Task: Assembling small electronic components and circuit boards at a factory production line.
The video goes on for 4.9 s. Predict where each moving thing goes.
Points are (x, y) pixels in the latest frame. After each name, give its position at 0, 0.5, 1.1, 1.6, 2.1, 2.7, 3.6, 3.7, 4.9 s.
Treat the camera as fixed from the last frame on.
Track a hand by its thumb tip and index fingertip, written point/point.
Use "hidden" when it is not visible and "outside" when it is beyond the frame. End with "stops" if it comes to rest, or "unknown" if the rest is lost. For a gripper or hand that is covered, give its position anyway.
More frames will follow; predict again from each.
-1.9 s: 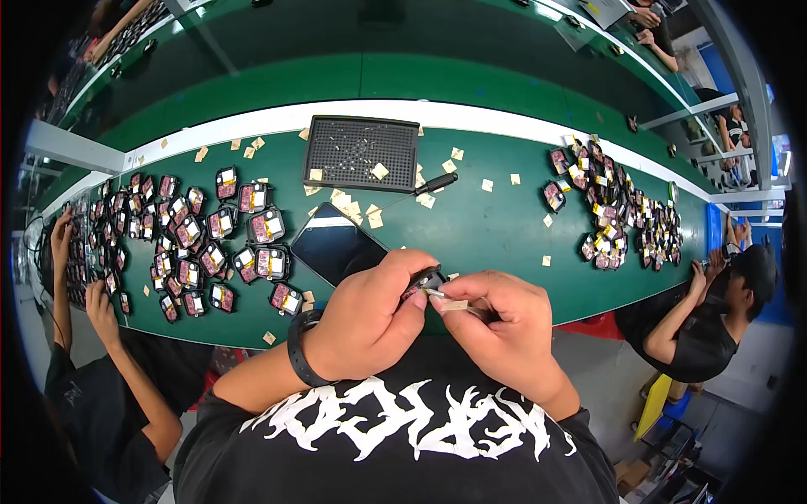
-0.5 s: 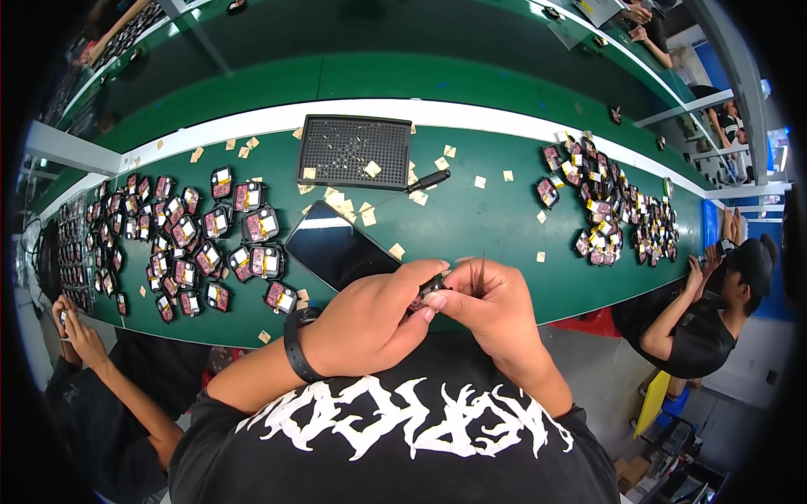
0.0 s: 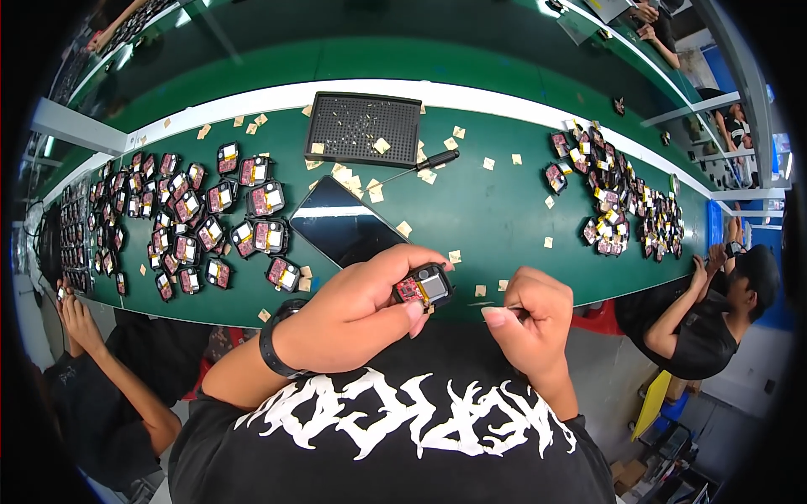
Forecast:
metal tweezers: (499, 307) (471, 361) (454, 366) (454, 374) (447, 373) (455, 375) (454, 402) (454, 399) hidden
black module with red circuit board: (422, 287) (433, 327) (440, 347) (434, 350) (437, 353) (423, 347) (428, 341) (427, 340) (208, 238)
left hand: (418, 303)/(442, 267) (406, 349)/(455, 294) (401, 354)/(456, 303) (399, 358)/(455, 299) (397, 361)/(453, 302) (417, 357)/(451, 305) (418, 361)/(445, 308) (417, 361)/(445, 307) (216, 241)/(209, 227)
right hand: (472, 311)/(512, 318) (483, 355)/(496, 341) (484, 359)/(488, 352) (491, 369)/(491, 361) (485, 369)/(486, 362) (486, 371)/(489, 358) (454, 355)/(442, 333) (453, 354)/(440, 331) (545, 195)/(568, 181)

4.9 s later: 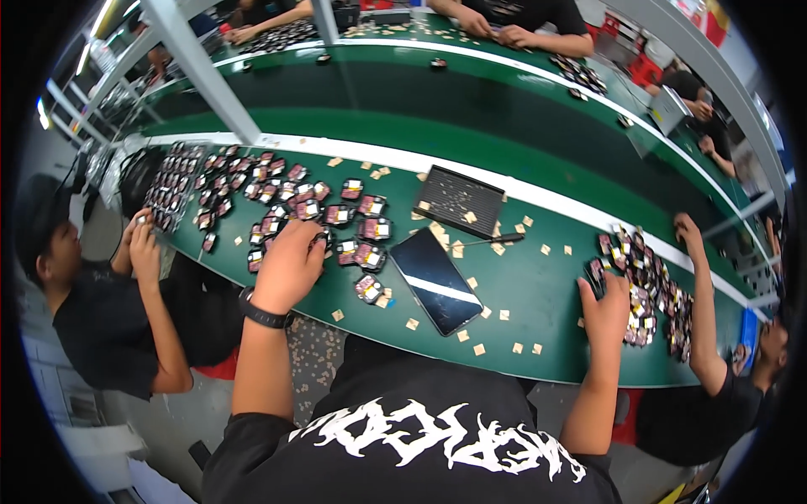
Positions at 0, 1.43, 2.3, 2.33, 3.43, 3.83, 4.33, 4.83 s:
metal tweezers: hidden (517, 353) (487, 343) (485, 342) (502, 341) (505, 343) (515, 339) (525, 335)
black module with red circuit board: (595, 275) (483, 313) (471, 307) (470, 308) (475, 321) (475, 322) (481, 327) (479, 328)
left hand: (320, 245)/(318, 232) (468, 318)/(480, 296) (456, 316)/(462, 299) (455, 317)/(461, 301) (475, 330)/(480, 318) (476, 335)/(482, 324) (473, 340)/(484, 327) (473, 344)/(486, 330)
right hand: (586, 284)/(607, 275) (504, 353)/(509, 336) (483, 343)/(498, 345) (482, 345)/(496, 346) (496, 343)/(502, 336) (494, 340)/(498, 333) (489, 339)/(499, 335) (485, 336)/(490, 333)

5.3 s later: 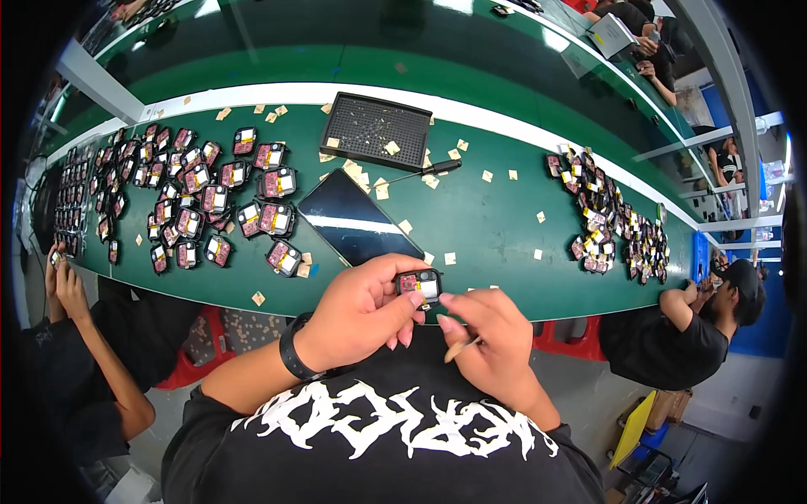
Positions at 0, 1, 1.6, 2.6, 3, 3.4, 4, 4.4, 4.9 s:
metal tweezers: (464, 346) (470, 338) (467, 354) (432, 364) (428, 368) (422, 373) (436, 358) (428, 356) (422, 354)
black module with red circuit board: (419, 285) (423, 308) (423, 323) (423, 335) (422, 338) (421, 341) (394, 322) (405, 321) (409, 330)
left hand: (417, 298)/(429, 271) (407, 315)/(437, 292) (393, 321)/(435, 300) (406, 325)/(434, 311) (406, 328)/(428, 312) (408, 331)/(424, 319) (394, 332)/(406, 306) (375, 326)/(408, 294) (367, 331)/(419, 299)
right hand: (445, 318)/(446, 292) (445, 335)/(458, 315) (471, 356)/(486, 339) (464, 366)/(464, 353) (455, 369)/(461, 357) (453, 379)/(450, 362) (467, 369)/(462, 351) (456, 364)/(457, 344) (450, 362)/(452, 345)

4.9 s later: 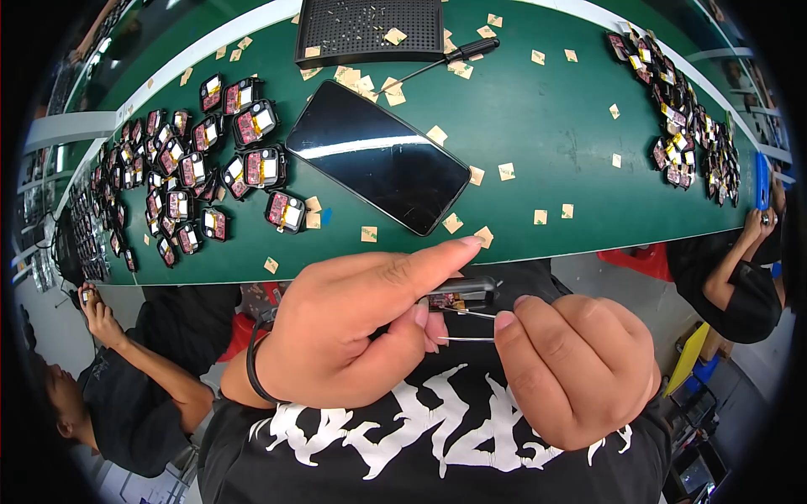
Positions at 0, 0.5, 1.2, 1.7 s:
metal tweezers: (477, 328) (535, 291) (631, 171) (608, 256)
black module with red circuit board: (456, 296) (395, 246) (173, 158) hidden
black module with red circuit board: hidden hidden (661, 171) (606, 185)
left hand: (398, 301)/(467, 249) (376, 262)/(394, 214) (178, 157)/(171, 150) (390, 185)/(399, 143)
right hand: (516, 336)/(520, 316) (568, 286)/(579, 264) (638, 180)/(647, 172) (600, 220)/(614, 218)

